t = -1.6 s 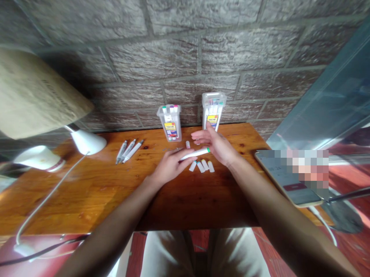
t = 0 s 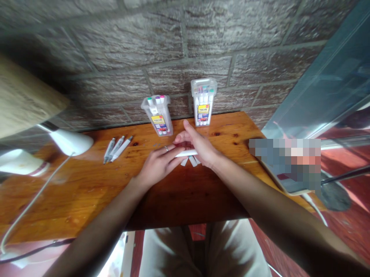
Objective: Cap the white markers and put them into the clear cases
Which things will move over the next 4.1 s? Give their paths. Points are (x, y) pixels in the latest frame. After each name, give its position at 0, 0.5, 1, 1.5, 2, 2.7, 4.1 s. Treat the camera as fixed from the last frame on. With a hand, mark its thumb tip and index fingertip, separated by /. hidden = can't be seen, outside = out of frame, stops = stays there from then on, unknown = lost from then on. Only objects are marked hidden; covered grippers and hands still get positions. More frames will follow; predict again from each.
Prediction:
white marker with green caps: (184, 154) (167, 140) (168, 139) (183, 130) (181, 132) (175, 131) (137, 52)
left hand: (184, 159)/(187, 150) (173, 145)/(175, 137) (174, 146)/(174, 141) (178, 149)/(179, 145) (179, 148)/(180, 152) (173, 143)/(175, 140) (142, 126)/(157, 136)
right hand: (184, 118)/(178, 141) (174, 137)/(174, 134) (174, 142)/(171, 132) (193, 117)/(195, 110) (190, 118)/(190, 110) (190, 119)/(192, 116) (147, 65)/(158, 58)

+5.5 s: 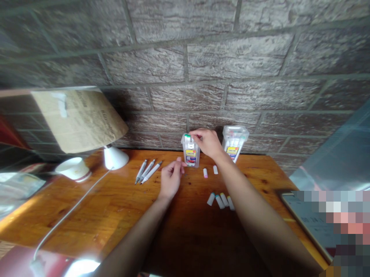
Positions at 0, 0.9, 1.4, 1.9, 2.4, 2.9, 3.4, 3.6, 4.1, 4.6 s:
white marker with dark tip: (151, 172) (161, 168) (180, 176) (189, 184) (187, 183) (188, 179) (190, 178) (195, 181) (197, 185) (198, 185)
left hand: (181, 158)/(187, 168) (159, 171)/(161, 165) (178, 168)/(182, 160) (187, 180)/(189, 168) (187, 177)/(188, 167) (186, 172)/(189, 164) (188, 172)/(190, 164) (195, 176)/(196, 168) (198, 179)/(198, 170) (200, 181)/(198, 171)
right hand: (193, 136)/(187, 136) (205, 123)/(202, 125) (214, 131)/(215, 143) (213, 169)/(213, 174) (214, 172)/(214, 178) (213, 179)/(215, 185) (207, 178)/(209, 185) (204, 179)/(202, 184) (200, 191)/(207, 186) (199, 191)/(208, 186)

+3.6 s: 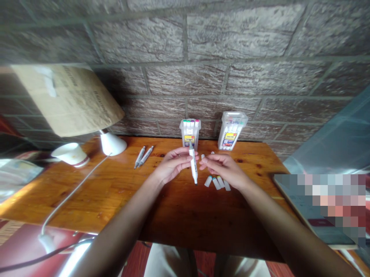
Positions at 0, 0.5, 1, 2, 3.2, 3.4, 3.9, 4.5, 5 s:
white marker with dark tip: (193, 162) (196, 166) (196, 165) (200, 170) (200, 177) stops
white marker with yellow tip: (146, 156) (146, 156) (146, 156) (158, 158) (184, 160) (185, 159) (189, 161) (195, 167) (198, 168)
white cap with yellow end: (221, 182) (221, 182) (221, 182) (221, 182) (221, 182) (221, 182) (221, 182) (213, 156) (209, 158)
left hand: (193, 159)/(194, 152) (196, 161)/(197, 153) (198, 163)/(197, 154) (160, 156)/(158, 157) (183, 155)/(183, 153) (185, 156)/(187, 152) (188, 158)/(189, 152) (194, 165)/(196, 159) (197, 169)/(198, 162)
right hand: (203, 161)/(200, 166) (198, 172)/(205, 168) (197, 172)/(206, 168) (199, 170)/(193, 169) (210, 168)/(211, 170) (217, 175)/(218, 175) (217, 179)/(217, 179) (215, 153)/(211, 151) (211, 157)/(206, 149)

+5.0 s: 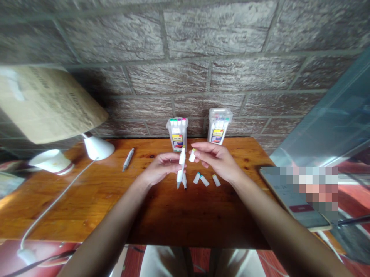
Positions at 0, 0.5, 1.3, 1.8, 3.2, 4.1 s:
white cap with yellow end: (193, 155) (191, 157) (192, 158) (192, 159) (194, 154) (202, 144)
right hand: (195, 155)/(191, 147) (193, 158)/(190, 150) (193, 157)/(190, 149) (193, 158)/(190, 153) (195, 153)/(191, 147) (202, 145)/(203, 138)

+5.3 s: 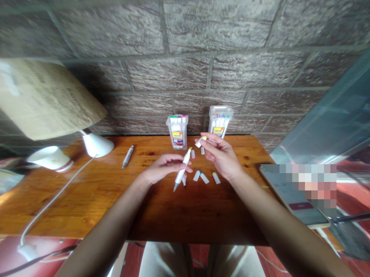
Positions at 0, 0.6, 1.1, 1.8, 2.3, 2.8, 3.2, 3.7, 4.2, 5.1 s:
white marker with yellow tip: (183, 168) (183, 170) (183, 170) (182, 169) (183, 168) (187, 164) (189, 162) (201, 157) (201, 161) (187, 150)
white cap with yellow end: (201, 142) (196, 146) (193, 150) (190, 155) (191, 152) (193, 146) (194, 142) (198, 137) (224, 149) hidden
left hand: (186, 167)/(191, 164) (186, 168)/(191, 166) (187, 168)/(191, 167) (188, 168)/(189, 167) (188, 166)/(189, 166) (188, 166)/(193, 167) (188, 165)/(192, 168) (186, 158)/(190, 161) (186, 159)/(190, 161) (187, 159)/(188, 149)
right hand: (202, 143)/(201, 135) (198, 147)/(196, 139) (194, 151)/(192, 143) (192, 154)/(189, 146) (188, 161)/(186, 152) (192, 155)/(190, 144) (190, 158)/(187, 150) (197, 151)/(193, 141) (197, 151)/(190, 145) unknown

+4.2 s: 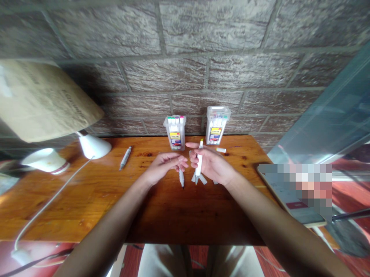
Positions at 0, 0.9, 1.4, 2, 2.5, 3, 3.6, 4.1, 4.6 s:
white marker with yellow tip: (199, 162) (184, 150) (183, 150) (183, 152) (183, 157) (186, 167) (187, 171) (184, 173) (186, 168)
white cap with yellow end: (221, 150) hidden hidden (216, 160) (214, 161) (206, 143) (197, 156) (194, 161) (198, 152)
left hand: (183, 159)/(188, 162) (185, 160)/(185, 150) (183, 160)/(185, 150) (184, 162)/(185, 153) (184, 160)/(186, 158) (189, 168)/(189, 167) (190, 171)/(191, 172) (191, 171)/(192, 170) (191, 168)/(192, 169)

